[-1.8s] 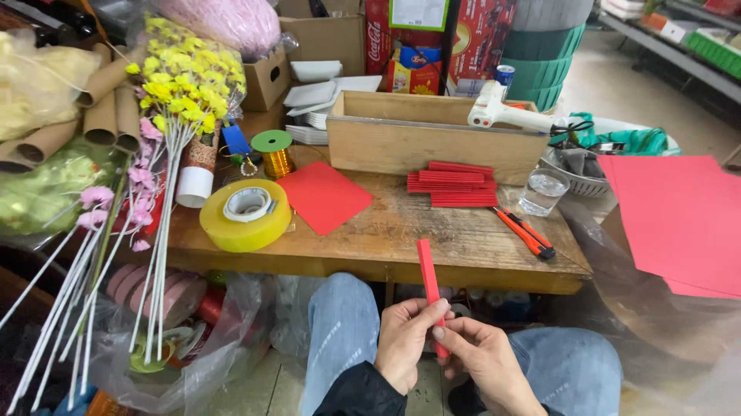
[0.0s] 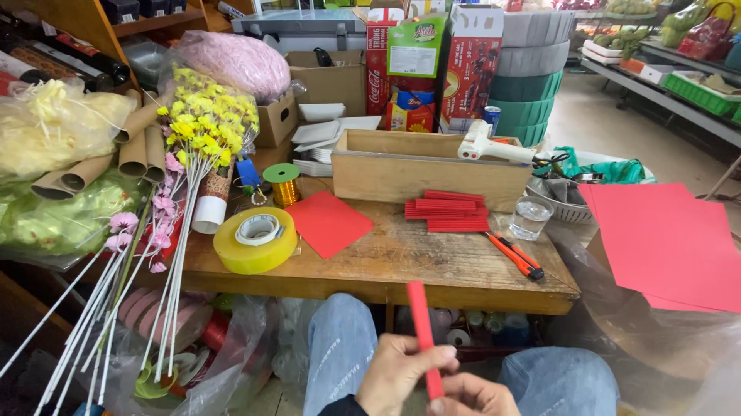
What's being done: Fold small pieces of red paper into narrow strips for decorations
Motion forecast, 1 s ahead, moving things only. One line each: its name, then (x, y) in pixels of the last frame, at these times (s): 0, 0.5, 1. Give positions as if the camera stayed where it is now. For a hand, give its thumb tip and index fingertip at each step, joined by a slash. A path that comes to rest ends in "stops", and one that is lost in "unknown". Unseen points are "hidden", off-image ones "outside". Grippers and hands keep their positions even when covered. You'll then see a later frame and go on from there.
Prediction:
left hand: (453, 354)/(450, 364) (410, 325)/(428, 319) (442, 362)/(444, 349)

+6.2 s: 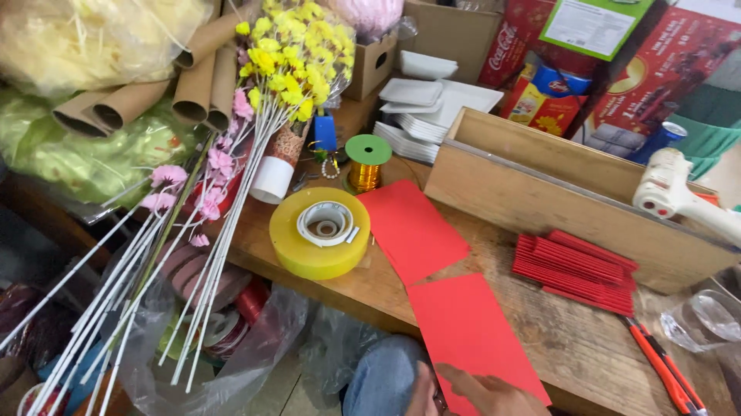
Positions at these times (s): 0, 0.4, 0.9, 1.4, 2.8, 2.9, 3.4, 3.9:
small red paper sheet: (475, 343) (522, 376) (560, 339) (548, 325) (555, 320) stops
left hand: (417, 364)/(452, 358) (491, 407)/(497, 393) (535, 396)/(536, 363) (525, 371)/(524, 362) outside/(561, 372) outside/(563, 371) outside/(561, 369) outside/(560, 369)
right hand: (438, 365)/(455, 393) outside (581, 410)/(577, 390) (558, 388)/(555, 377) outside/(565, 376) outside/(564, 376) outside/(565, 374) outside/(602, 386)

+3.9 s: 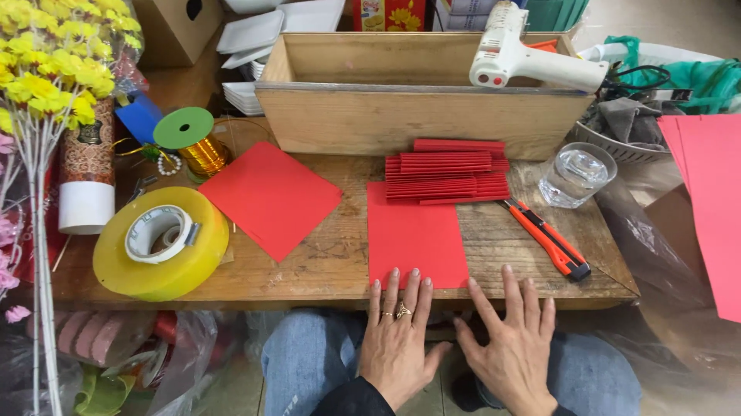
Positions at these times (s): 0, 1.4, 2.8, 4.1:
small red paper sheet: (417, 235) (396, 243) (411, 262) (408, 239)
left hand: (448, 347)/(428, 281) (394, 288)/(404, 306) (373, 321)/(380, 295) (429, 328)/(414, 281)
right hand: (457, 323)/(471, 280) (430, 350)/(443, 304) (451, 322)/(446, 308) (442, 279)/(439, 269)

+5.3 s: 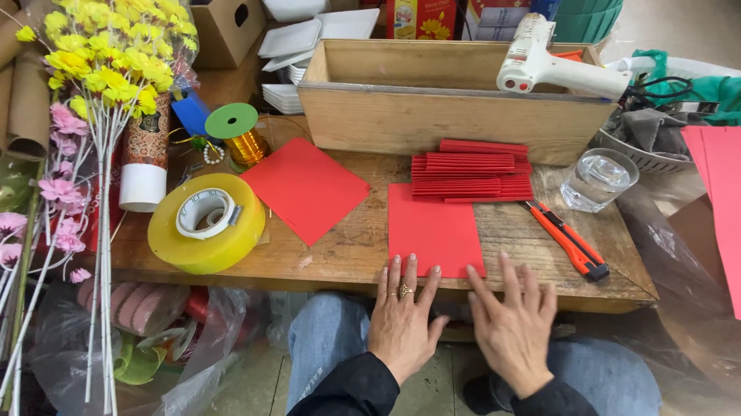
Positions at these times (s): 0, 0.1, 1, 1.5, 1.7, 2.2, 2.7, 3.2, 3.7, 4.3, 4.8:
left hand: (447, 319)/(438, 268) (448, 318)/(439, 268) (422, 335)/(396, 273) (414, 336)/(391, 274) (421, 338)/(387, 288) (383, 307)/(387, 293) (383, 255)/(391, 235) (384, 259)/(390, 237) (383, 260)/(390, 238) (387, 276)/(387, 238) (387, 276)/(389, 235)
right hand: (472, 297)/(470, 267) (478, 298)/(474, 269) (483, 295)/(478, 270) (490, 296)/(493, 268) (489, 299)/(501, 264) (401, 288)/(397, 265) (398, 276)/(395, 265) (399, 277)/(396, 268) (398, 278)/(394, 271) stops

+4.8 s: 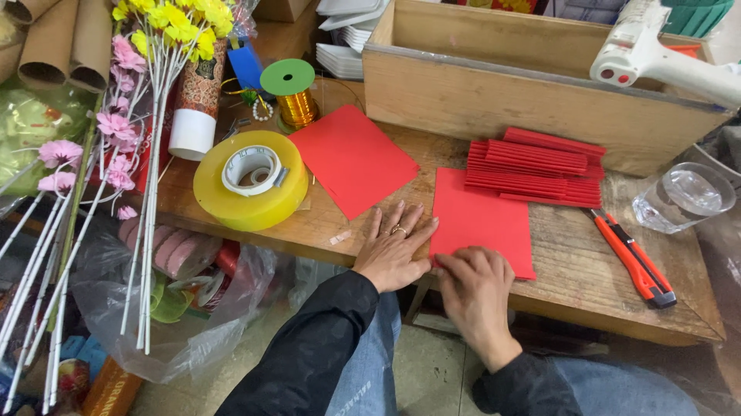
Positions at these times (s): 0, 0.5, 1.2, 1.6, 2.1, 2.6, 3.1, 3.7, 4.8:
small red paper sheet: (482, 222) (482, 223) (483, 222) (489, 224) (489, 224) (486, 226) (438, 260) (504, 263) (493, 230)
left hand: (429, 263)/(436, 221) (429, 263)/(436, 222) (432, 261)/(437, 221) (449, 267)/(445, 219) (476, 320)/(459, 261) (445, 314)/(431, 296) (410, 315)/(402, 278) (467, 308)/(482, 294) (467, 271)/(474, 266)
right hand: (438, 272)/(437, 259) (451, 286)/(445, 263) (537, 295)/(536, 271) (540, 296)/(539, 273) (542, 297)/(542, 274) (478, 301)/(493, 259) (513, 338)/(523, 315) (534, 317)/(521, 300) (514, 268)/(514, 261)

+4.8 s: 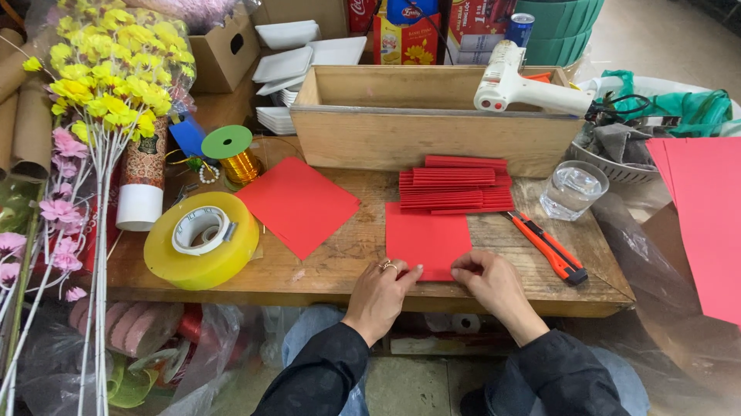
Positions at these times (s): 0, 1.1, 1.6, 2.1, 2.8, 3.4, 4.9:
small red paper sheet: (428, 243) (430, 243) (430, 242) (428, 242) (430, 242) (430, 243) (422, 260)
left hand: (413, 283)/(419, 278) (459, 323)/(433, 274) (456, 327)/(433, 274) (451, 327)/(431, 273) (483, 327)/(465, 278) (413, 333)/(383, 275) (417, 308)/(419, 283)
right hand: (453, 273)/(454, 267) (462, 275)/(462, 266) (486, 305)/(483, 282) (452, 301)/(441, 271) (479, 307)/(479, 275) (475, 305)/(479, 274) (464, 305)/(460, 291)

